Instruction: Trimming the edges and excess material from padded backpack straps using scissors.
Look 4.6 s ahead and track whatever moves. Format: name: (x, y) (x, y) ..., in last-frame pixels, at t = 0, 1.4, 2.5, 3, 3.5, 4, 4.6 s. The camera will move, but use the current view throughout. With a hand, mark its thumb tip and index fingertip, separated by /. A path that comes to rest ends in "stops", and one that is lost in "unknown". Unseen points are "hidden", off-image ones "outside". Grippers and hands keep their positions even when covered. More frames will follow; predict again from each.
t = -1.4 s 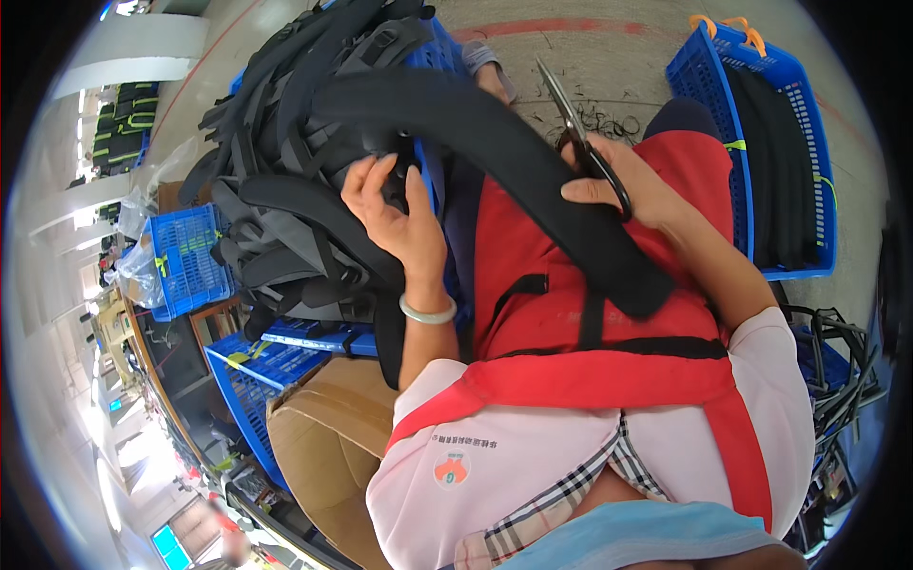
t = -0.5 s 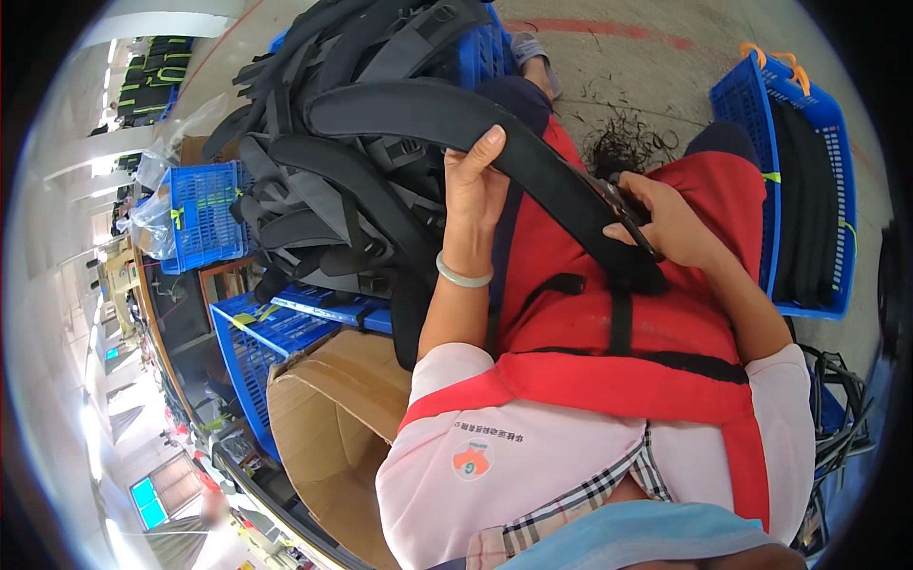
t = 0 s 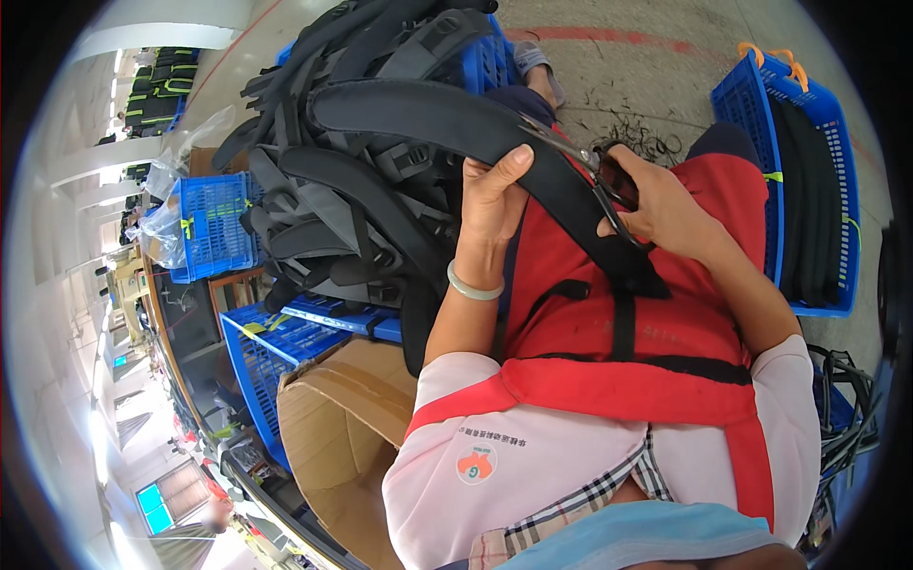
black padded backpack strap: (502, 135) (502, 124) (565, 244) (546, 250) (551, 250) (543, 250) (550, 255)
black-handled metal scissors: (593, 168) (595, 159) (663, 106) (637, 159) (627, 170) (624, 163) (625, 161)
left hand: (525, 153)/(516, 126) (535, 142)/(529, 121) (583, 204)/(574, 186) (575, 132)/(574, 122) (579, 131)/(576, 121) (561, 118)/(561, 111) (572, 124)/(571, 118)
right hand: (602, 230)/(613, 169) (602, 202)/(615, 166) (623, 133)/(643, 134) (622, 215)/(646, 172) (612, 227)/(643, 181) (607, 218)/(644, 177) (619, 203)/(641, 176)

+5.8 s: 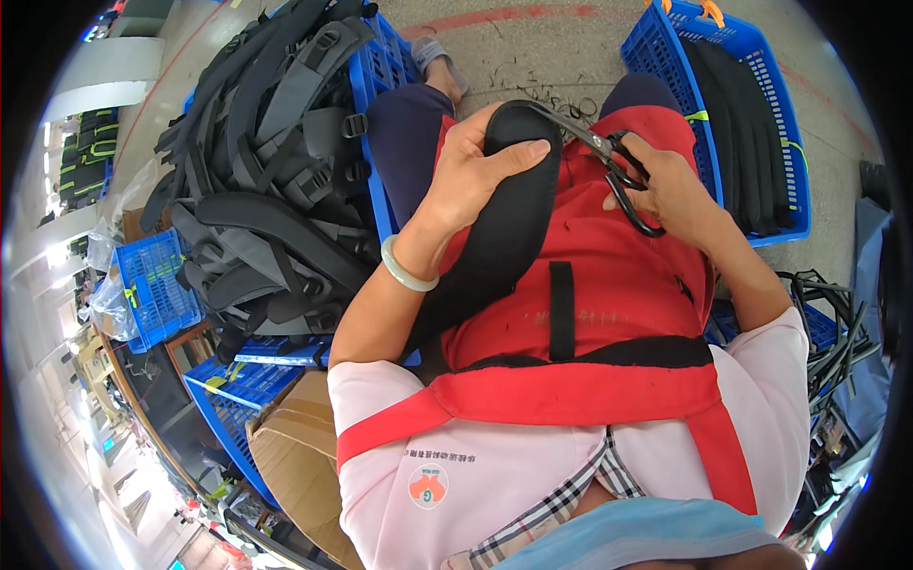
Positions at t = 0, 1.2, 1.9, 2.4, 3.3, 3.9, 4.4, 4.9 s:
black padded backpack strap: (492, 256) (513, 265) (516, 275) (504, 282) (390, 173) (370, 186) (377, 186) (368, 180)
black-handled metal scissors: (602, 148) (663, 158) (682, 154) (666, 136) (601, 148) (562, 190) (566, 192) (565, 198)
left hand: (544, 149)/(543, 132) (597, 196)/(603, 173) (617, 218)/(619, 208) (609, 222)/(611, 191) (520, 157)/(512, 137) (494, 186)/(476, 161) (492, 192)/(473, 166) (505, 214)/(492, 192)
right hand: (604, 208)/(621, 163) (691, 216)/(691, 170) (711, 213)/(728, 157) (698, 200)/(717, 136) (603, 201)/(626, 163) (570, 266)/(574, 194) (575, 259)/(590, 215) (580, 261)/(584, 205)

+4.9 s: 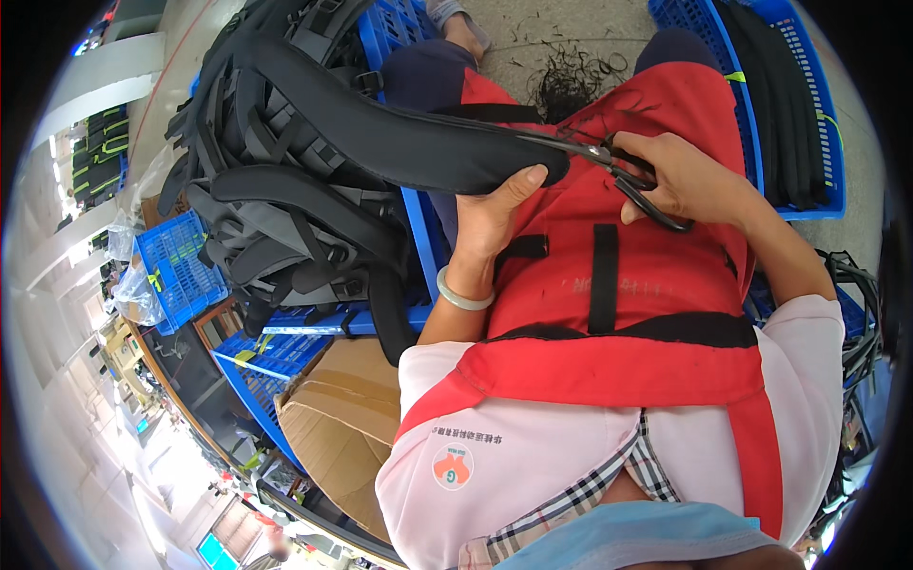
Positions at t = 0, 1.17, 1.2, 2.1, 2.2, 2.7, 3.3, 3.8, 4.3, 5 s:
black padded backpack strap: (385, 140) (387, 108) (387, 109) (418, 105) (423, 110) (388, 99) (399, 104) (396, 104) (397, 103) (423, 95)
black-handled metal scissors: (603, 155) (583, 152) (583, 152) (586, 152) (583, 153) (574, 148) (573, 149) (563, 147) (564, 146) (564, 137)
left hand: (539, 172)/(524, 148) (525, 162)/(499, 133) (525, 161)/(500, 133) (495, 156)/(482, 130) (487, 149)/(475, 119) (500, 153)/(477, 126) (499, 152)/(479, 126) (504, 156)/(484, 128) (507, 154)/(486, 129) (496, 140)/(479, 114)
right hand: (621, 225)/(624, 164) (616, 234)/(605, 147) (615, 234)/(604, 146) (596, 205)/(609, 162) (593, 207)/(607, 163) (599, 224)/(595, 144) (598, 223)/(592, 146) (583, 219)/(584, 152) (584, 211)/(581, 143) (583, 182)/(581, 133)

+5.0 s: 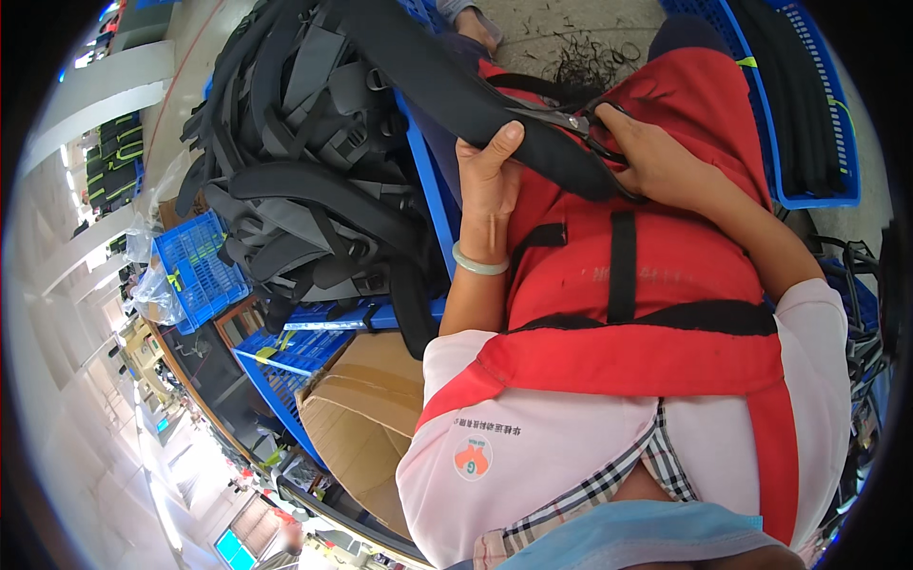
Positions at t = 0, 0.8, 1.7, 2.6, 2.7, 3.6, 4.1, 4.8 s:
black-handled metal scissors: (582, 124) (580, 127) (578, 121) (574, 118) (581, 118) (564, 118) (570, 113) (568, 105)
left hand: (515, 127)/(496, 103) (506, 134)/(488, 109) (502, 128)/(496, 104) (508, 120)/(491, 96) (503, 122)/(485, 99) (513, 122)/(496, 102) (499, 134)/(494, 114) (492, 117)/(481, 99)
right hand: (603, 169)/(599, 120) (610, 183)/(596, 115) (598, 152)/(596, 123) (603, 168)/(589, 113) (609, 166)/(594, 108) (581, 150)/(582, 115) (582, 141)/(587, 113) (596, 146)/(585, 100)

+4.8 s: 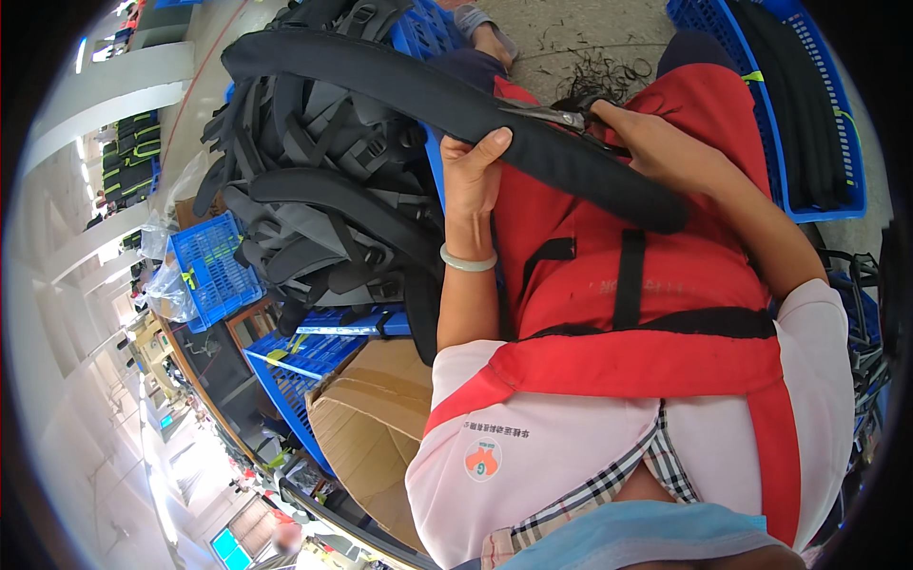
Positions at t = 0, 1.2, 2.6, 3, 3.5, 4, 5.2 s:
black padded backpack strap: (456, 107) (468, 116) (479, 121) (491, 128) (500, 132) stops
black-handled metal scissors: (578, 121) (568, 127) (547, 113) (549, 120) (550, 117) (544, 108) (525, 95)
left hand: (506, 133)/(495, 115) (496, 127)/(483, 107) (489, 122)/(479, 106) (490, 123)/(482, 109) (496, 125)/(487, 106) (473, 107)/(465, 92) (453, 103)/(442, 88)
right hand: (605, 161)/(594, 117) (599, 171)/(585, 123) (570, 159)/(566, 113) (569, 162)/(569, 131) (574, 159)/(567, 121) (564, 151)/(558, 113) (567, 136)/(544, 92)

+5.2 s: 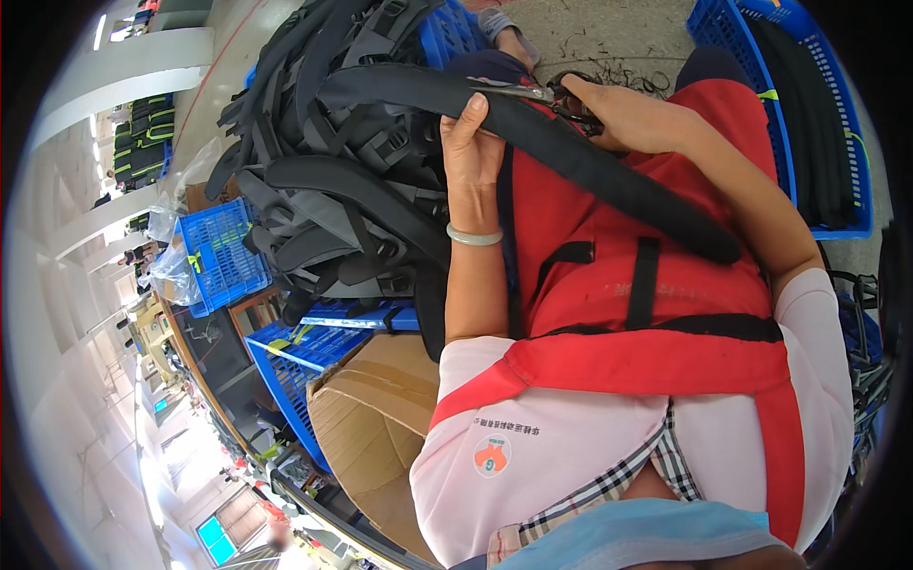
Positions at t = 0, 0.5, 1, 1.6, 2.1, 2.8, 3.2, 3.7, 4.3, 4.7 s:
black padded backpack strap: (531, 131) (541, 135) (544, 140) (549, 140) (554, 137) (553, 141) (558, 138) stops
black-handled metal scissors: (551, 97) (554, 99) (551, 99) (538, 89) (542, 89) (543, 88) (535, 83) (536, 80) (528, 72) (528, 80)
left hand: (481, 99)/(470, 84) (494, 100)/(485, 86) (470, 88)/(463, 79) (476, 88)/(471, 72) (478, 90)/(475, 75) (468, 91)/(464, 74) (477, 87)/(472, 71) (466, 82)/(467, 68) (456, 79)/(454, 67) (456, 81)/(454, 69)
right hand: (589, 140)/(569, 96) (587, 135)/(578, 113) (577, 124)/(570, 107) (572, 122)/(556, 93) (575, 120)/(563, 98) (574, 118)/(557, 94) (560, 100)/(557, 91) (557, 98)/(558, 89) (569, 99)/(545, 67) (545, 102)/(545, 89)

